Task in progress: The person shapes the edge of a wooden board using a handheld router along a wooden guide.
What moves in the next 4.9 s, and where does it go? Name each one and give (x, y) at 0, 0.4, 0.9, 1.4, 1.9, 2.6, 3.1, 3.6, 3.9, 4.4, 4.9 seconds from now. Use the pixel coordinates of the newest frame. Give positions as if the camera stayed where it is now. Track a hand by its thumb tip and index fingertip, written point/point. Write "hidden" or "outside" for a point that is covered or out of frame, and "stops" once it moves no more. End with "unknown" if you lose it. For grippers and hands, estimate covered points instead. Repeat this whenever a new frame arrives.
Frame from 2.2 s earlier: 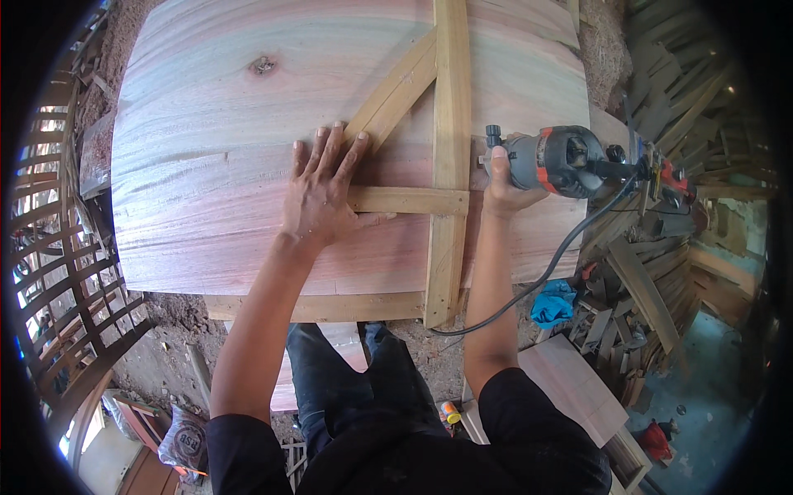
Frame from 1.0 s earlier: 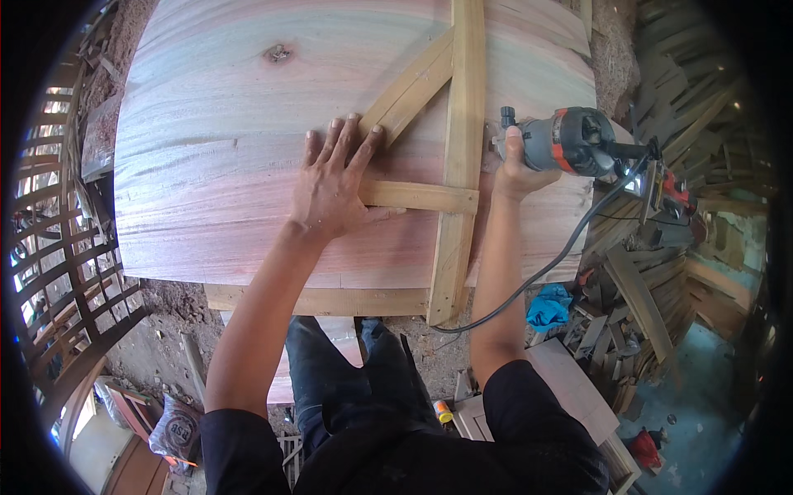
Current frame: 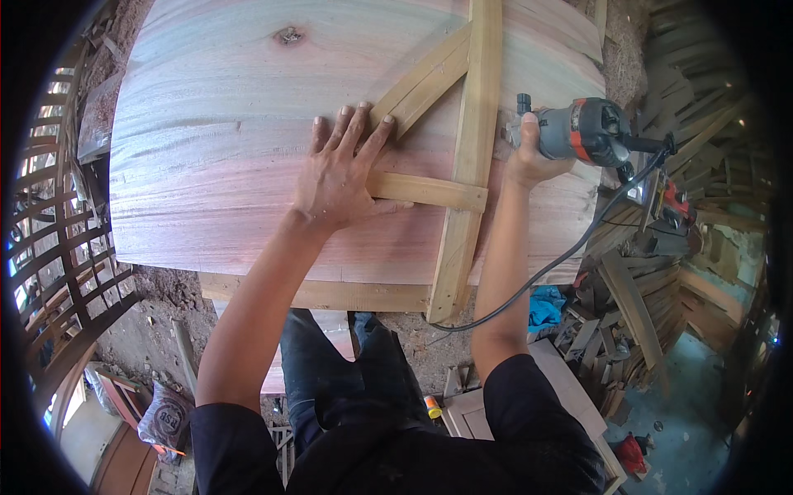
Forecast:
grey and red corded handheld router: (575, 132) (574, 126) (575, 113) (578, 104) (580, 99) (580, 87) (579, 80) (578, 77) (578, 75) (578, 71) (578, 64)
right hand: (528, 115)/(555, 114) (528, 106)/(556, 109) (529, 95)/(558, 97) (532, 88)/(560, 90) (533, 80)/(563, 83) (533, 70)/(564, 74) (532, 65)/(563, 69) (532, 59)/(566, 65) (533, 57)/(567, 63) (533, 53)/(565, 59) (530, 49)/(562, 54)

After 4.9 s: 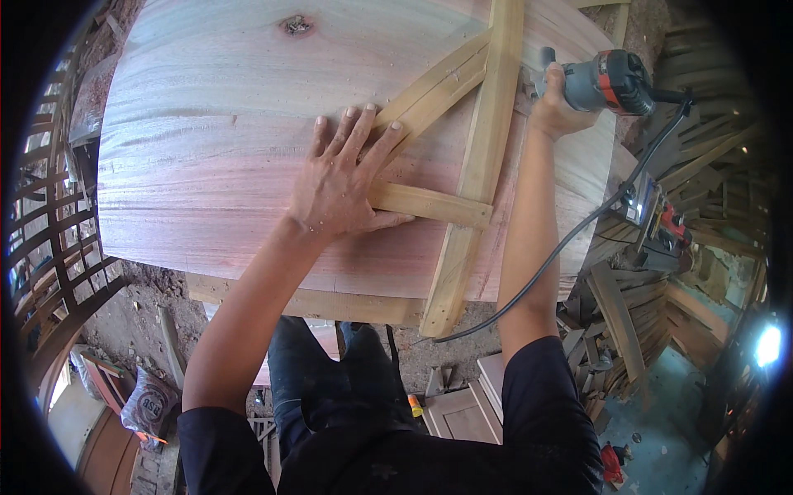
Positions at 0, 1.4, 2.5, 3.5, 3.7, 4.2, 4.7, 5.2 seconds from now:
grey and red corded handheld router: (597, 84) (597, 59) (597, 43) (599, 28) (600, 24) (600, 17) (600, 11) (599, 7)
left hand: (401, 216)/(398, 124) (389, 216)/(398, 125) (393, 218)/(397, 127) (395, 227)/(400, 130) (397, 226)/(399, 129) (396, 233)/(400, 131) stops
right hand: (551, 63)/(582, 72) (554, 39)/(586, 48) (552, 24)/(587, 33) (557, 10)/(587, 18) (558, 6)/(588, 14) (560, 1)/(589, 10) outside/(591, 7) outside/(589, 1)

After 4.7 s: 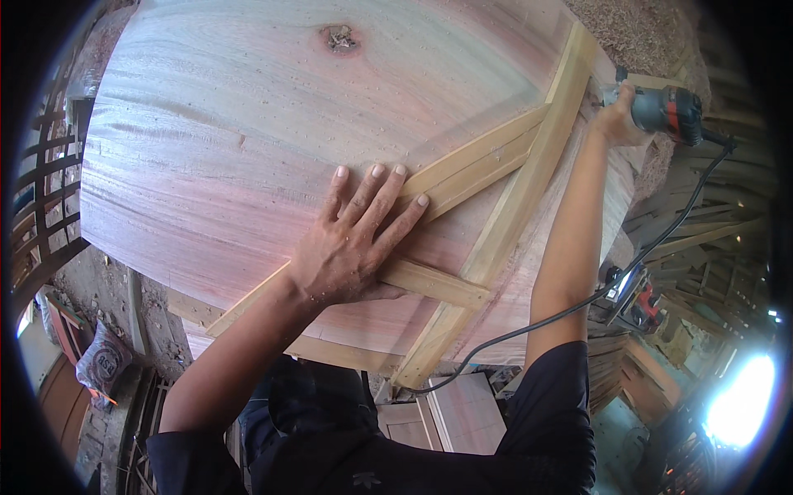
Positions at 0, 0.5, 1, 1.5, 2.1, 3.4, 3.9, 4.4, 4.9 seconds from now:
grey and red corded handheld router: (658, 110) (659, 105) (659, 101) (660, 96) (661, 87) (662, 78) (659, 80) stops
left hand: (391, 295)/(424, 197) (393, 296)/(423, 199) (390, 296)/(425, 197) (399, 290)/(422, 201) (397, 296)/(421, 203) (395, 284)/(416, 206) (408, 283)/(412, 213) (395, 294)/(398, 218) (401, 300)/(403, 222)
right hand: (625, 81)/(650, 100) (627, 75)/(650, 94) (626, 70)/(649, 90) (627, 65)/(648, 84) (628, 59)/(647, 76) (631, 50)/(648, 68) (628, 51)/(650, 70) stops

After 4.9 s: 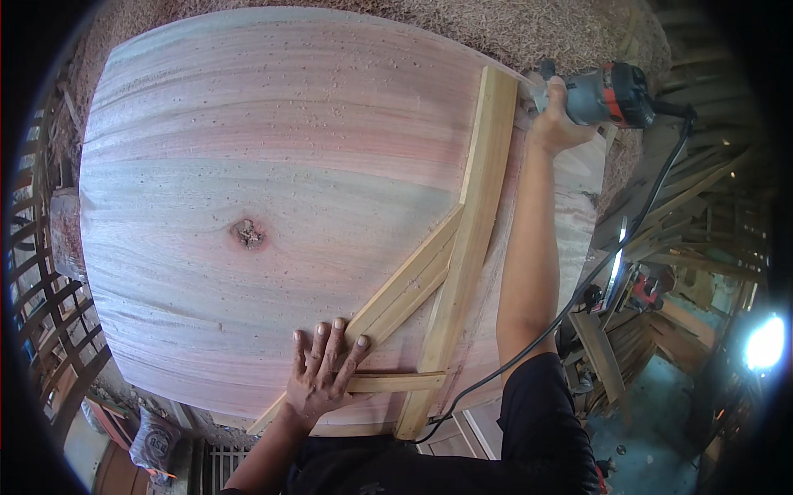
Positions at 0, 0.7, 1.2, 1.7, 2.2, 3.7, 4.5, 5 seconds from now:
grey and red corded handheld router: (600, 97) (601, 93) (602, 87) (601, 84) (602, 80) (602, 69) (668, 147) (560, 487)
left hand: (378, 388)/(362, 336) (377, 391)/(361, 338) (378, 395)/(359, 340) (373, 384)/(365, 342) (373, 385)/(362, 342) (371, 384)/(364, 344) (373, 384)/(358, 332) (371, 363)/(362, 315)
right hand: (554, 77)/(586, 85) (557, 72)/(587, 80) (558, 68)/(584, 77) (557, 64)/(583, 72) (558, 60)/(586, 69) (559, 49)/(588, 58) (628, 121)/(652, 127) (539, 452)/(572, 450)

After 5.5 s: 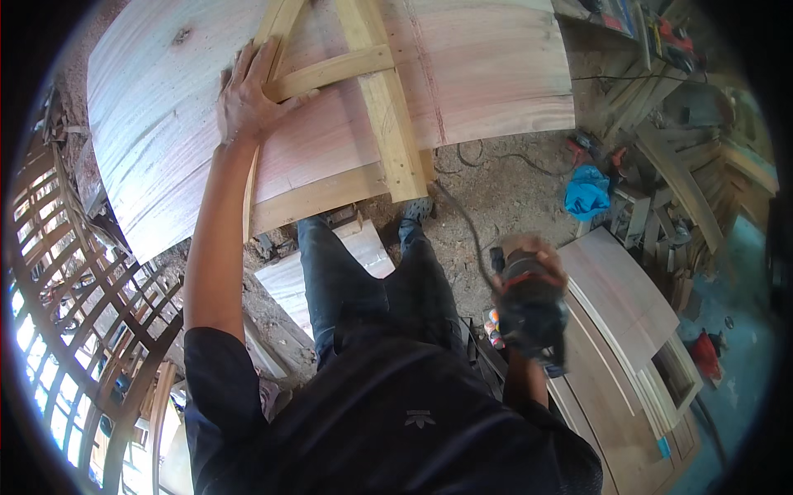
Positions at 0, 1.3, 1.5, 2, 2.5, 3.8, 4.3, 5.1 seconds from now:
grey and red corded handheld router: (530, 303) (503, 198) (507, 187) (509, 185) (506, 184) (512, 177) (522, 169) (518, 132)
right hand: (502, 269)/(540, 249) (442, 179)/(500, 149) (446, 173)/(505, 146) (451, 169)/(507, 142) (454, 175)/(509, 138) (467, 168)/(515, 127) (476, 162)/(517, 114) (469, 126)/(513, 83)

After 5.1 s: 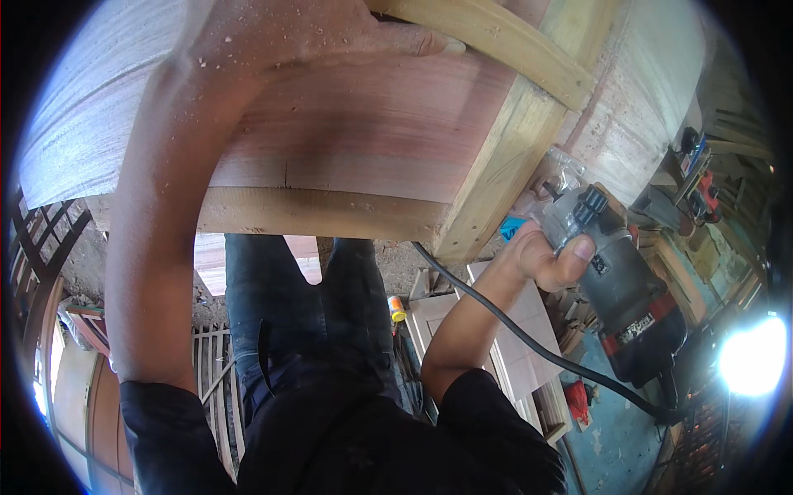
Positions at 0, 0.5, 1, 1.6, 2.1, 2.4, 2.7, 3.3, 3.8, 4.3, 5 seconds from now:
grey and red corded handheld router: (618, 281) (637, 264) (657, 243) (687, 200) (695, 183) (705, 162) (712, 142) (722, 112) (724, 79) hidden hidden
left hand: (413, 20)/outside (425, 27)/outside (429, 23)/outside (417, 19)/outside (431, 31)/outside (450, 28)/outside (458, 29)/outside (444, 34)/outside (430, 63)/outside (424, 68)/outside (423, 77)/outside
right hand: (583, 238)/(635, 215) (594, 210)/(643, 199) (622, 193)/(667, 184) (655, 145)/(676, 133) (663, 130)/(679, 121) (668, 107)/(680, 103) (674, 84)/(688, 89) (680, 51)/(697, 65) (684, 21)/(702, 39) unknown

